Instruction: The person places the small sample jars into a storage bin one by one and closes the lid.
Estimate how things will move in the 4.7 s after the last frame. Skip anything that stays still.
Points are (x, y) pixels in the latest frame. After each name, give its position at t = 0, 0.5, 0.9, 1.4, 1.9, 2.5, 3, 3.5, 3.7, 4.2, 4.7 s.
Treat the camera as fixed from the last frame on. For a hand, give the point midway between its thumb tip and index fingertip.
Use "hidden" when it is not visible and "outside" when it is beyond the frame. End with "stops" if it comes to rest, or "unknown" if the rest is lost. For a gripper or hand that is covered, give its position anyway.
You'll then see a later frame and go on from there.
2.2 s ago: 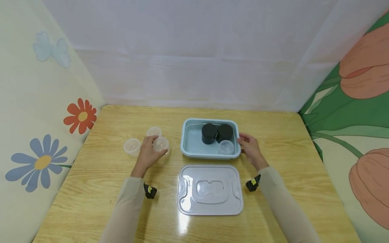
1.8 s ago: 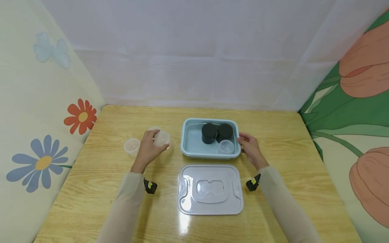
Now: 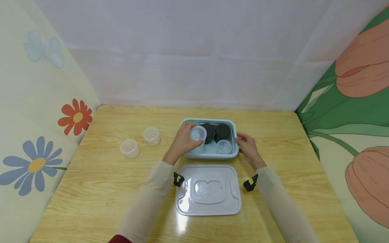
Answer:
small clear plastic jar: (198, 134) (205, 139) (207, 141) (207, 144) stops
left hand: (194, 133) (200, 138) (201, 141) (202, 143) (203, 144) (202, 145) (201, 145) (192, 138) (185, 134) (167, 130) (144, 132)

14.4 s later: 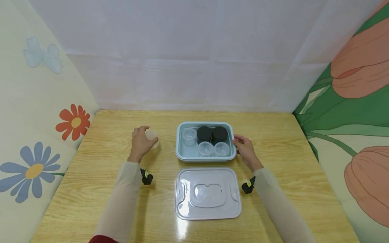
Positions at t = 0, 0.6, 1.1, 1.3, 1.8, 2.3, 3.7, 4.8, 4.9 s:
small clear plastic jar: (151, 138) (152, 138) (152, 138) (152, 138) (155, 134) (160, 130) (183, 134) (187, 142) (188, 143)
left hand: (146, 132) (147, 135) (147, 136) (146, 136) (150, 132) (156, 128) (179, 132) (183, 140) (183, 141)

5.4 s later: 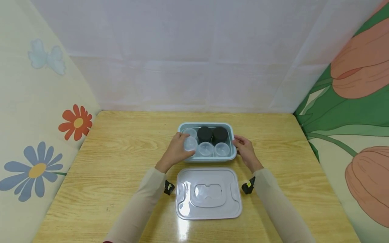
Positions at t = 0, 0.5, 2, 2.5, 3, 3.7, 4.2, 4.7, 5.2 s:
left hand: (186, 143) (185, 143) (174, 142) (168, 146) (161, 158) (162, 189) (167, 199) stops
right hand: (227, 138) (227, 137) (231, 139) (236, 143) (234, 151) (229, 162) (226, 167) stops

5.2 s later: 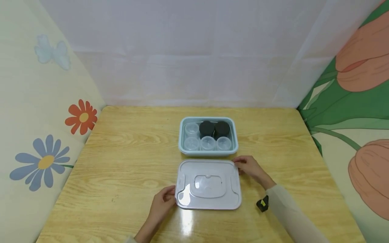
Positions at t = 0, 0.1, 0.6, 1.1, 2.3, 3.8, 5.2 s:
white rectangular bin lid: (208, 185) (209, 185) (208, 186) (207, 185) (204, 162) (205, 146) (205, 123)
left hand: (170, 193) (169, 194) (168, 196) (166, 195) (161, 168) (160, 141) (159, 117)
right hand: (227, 163) (227, 163) (227, 162) (229, 160) (230, 145) (232, 141) (239, 128)

